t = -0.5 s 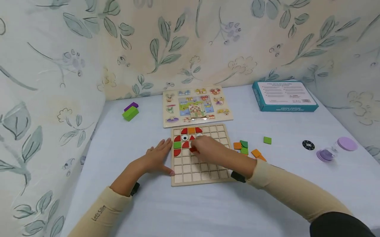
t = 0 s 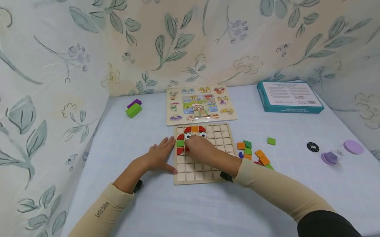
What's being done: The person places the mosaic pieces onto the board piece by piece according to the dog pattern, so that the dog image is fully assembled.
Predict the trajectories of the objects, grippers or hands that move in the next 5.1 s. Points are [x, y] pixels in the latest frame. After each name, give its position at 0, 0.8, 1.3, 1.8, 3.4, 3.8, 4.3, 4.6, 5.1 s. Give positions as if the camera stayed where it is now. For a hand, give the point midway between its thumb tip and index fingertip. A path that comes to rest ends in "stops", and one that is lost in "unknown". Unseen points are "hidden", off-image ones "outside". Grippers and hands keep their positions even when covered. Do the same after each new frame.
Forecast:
orange square tile: [240, 145] [241, 146] [199, 151] stops
light green square tile: [248, 151] [248, 151] [248, 151] hidden hidden [248, 149] [199, 167] stops
right hand: [189, 151] [240, 146] [202, 152] unknown

